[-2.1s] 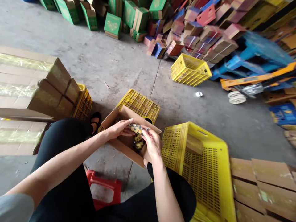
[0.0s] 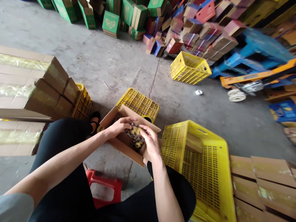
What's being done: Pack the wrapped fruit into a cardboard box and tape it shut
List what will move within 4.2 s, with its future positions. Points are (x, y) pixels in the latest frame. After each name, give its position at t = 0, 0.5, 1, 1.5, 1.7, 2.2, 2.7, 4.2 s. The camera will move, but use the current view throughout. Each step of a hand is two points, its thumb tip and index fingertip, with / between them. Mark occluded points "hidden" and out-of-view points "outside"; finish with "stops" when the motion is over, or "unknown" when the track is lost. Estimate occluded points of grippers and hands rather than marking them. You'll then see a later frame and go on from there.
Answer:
yellow fruit in black-patterned wrap: (135, 131) (131, 132) (125, 131) stops
green-yellow fruit in black-patterned wrap: hidden hidden hidden (121, 130) (131, 124) (135, 126) (137, 127) (139, 126)
left hand: (133, 127)/(137, 120) (131, 117)/(131, 118) (119, 134)/(121, 136) (122, 128)/(125, 128) (129, 120)/(130, 119) (133, 121)/(135, 117) (134, 119)/(133, 122) (133, 117)/(138, 120)
right hand: (141, 130)/(139, 126) (140, 130)/(139, 126) (141, 130)/(139, 128) (140, 131)/(138, 129) (141, 129)/(139, 126) (139, 129)/(138, 124) (144, 127)/(145, 127) (147, 126)/(146, 127)

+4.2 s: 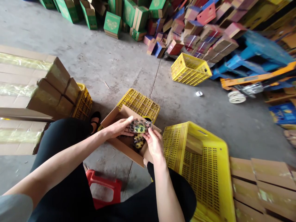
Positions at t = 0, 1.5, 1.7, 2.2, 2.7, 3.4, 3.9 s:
green-yellow fruit in black-patterned wrap: (140, 126) (138, 131) (138, 131) (137, 129) (132, 129) (124, 126) (124, 126)
left hand: (135, 117)/(139, 120) (136, 129)/(138, 122) (136, 128)/(138, 120) (136, 122)/(135, 125) (133, 118)/(133, 120) (115, 122)/(116, 107) (121, 138)/(117, 119)
right hand: (148, 127)/(147, 128) (144, 128)/(143, 125) (146, 128)/(145, 127) (144, 128)/(145, 123) (141, 131)/(140, 126) (144, 139)/(157, 131) (137, 144)/(151, 131)

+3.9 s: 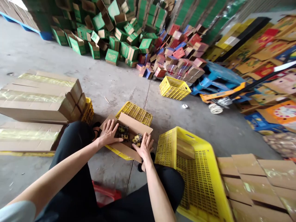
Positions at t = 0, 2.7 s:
left hand: (121, 138)/(118, 123) (121, 134)/(125, 122)

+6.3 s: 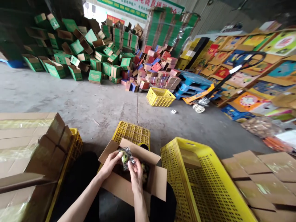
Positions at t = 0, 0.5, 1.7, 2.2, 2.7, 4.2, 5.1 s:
yellow fruit in black-patterned wrap: (125, 167) (125, 167) (125, 167) hidden hidden (126, 162) (129, 160)
green-yellow fruit in black-patterned wrap: (126, 158) (127, 158) (132, 158) (127, 158) (124, 158) hidden (122, 171)
left hand: (123, 153)/(126, 152) (122, 155)/(125, 150) (125, 156)/(128, 154) (123, 156)/(124, 152) (118, 158)/(121, 148) (127, 166)/(128, 154) (123, 155)/(126, 149)
right hand: (129, 161)/(130, 157) (131, 160)/(129, 158) (138, 159)/(137, 157) (132, 163)/(131, 164) (124, 167)/(125, 159) (136, 162)/(135, 160) (138, 163)/(137, 161)

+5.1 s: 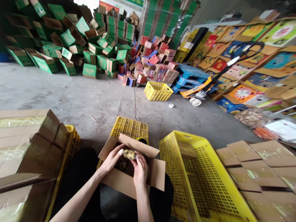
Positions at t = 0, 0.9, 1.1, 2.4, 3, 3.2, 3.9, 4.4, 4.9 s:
yellow fruit in black-patterned wrap: (129, 154) (127, 155) (126, 152) (130, 156) (130, 157) (130, 157) (133, 162) (129, 166) hidden
yellow fruit in black-patterned wrap: (142, 164) (142, 164) (142, 164) (142, 164) (142, 164) (142, 164) (142, 164) (133, 175) (119, 161)
left hand: (123, 150)/(125, 144) (123, 156)/(123, 142) (122, 154)/(123, 142) (126, 158)/(127, 153) (127, 159)/(126, 145) (127, 159)/(127, 145) (127, 161)/(129, 159) (127, 159)/(129, 155) (126, 157)/(128, 157)
right hand: (138, 157)/(136, 155) (138, 157)/(138, 150) (141, 157)/(141, 152) (140, 157)/(142, 153) (140, 157)/(137, 156) (141, 157)/(138, 157) (143, 159)/(143, 158) (137, 159)/(138, 159) (137, 157)/(137, 155)

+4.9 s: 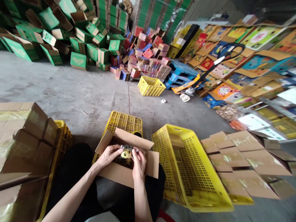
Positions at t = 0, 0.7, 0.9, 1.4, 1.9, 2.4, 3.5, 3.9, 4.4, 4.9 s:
left hand: (124, 150)/(125, 150) (120, 145)/(119, 151) (120, 144)/(120, 150) (124, 154)/(124, 141) (122, 152)/(122, 141) (122, 147)/(121, 139) (121, 151)/(123, 147) (123, 155)/(124, 145) (122, 151)/(122, 148) (124, 154)/(124, 143)
right hand: (135, 149)/(133, 147) (133, 150)/(131, 151) (134, 150)/(132, 150) (133, 152)/(132, 150) (133, 152)/(133, 147) (130, 152)/(134, 144) (128, 155)/(131, 147) (131, 153)/(129, 151) (126, 154)/(132, 144) (133, 150)/(132, 147)

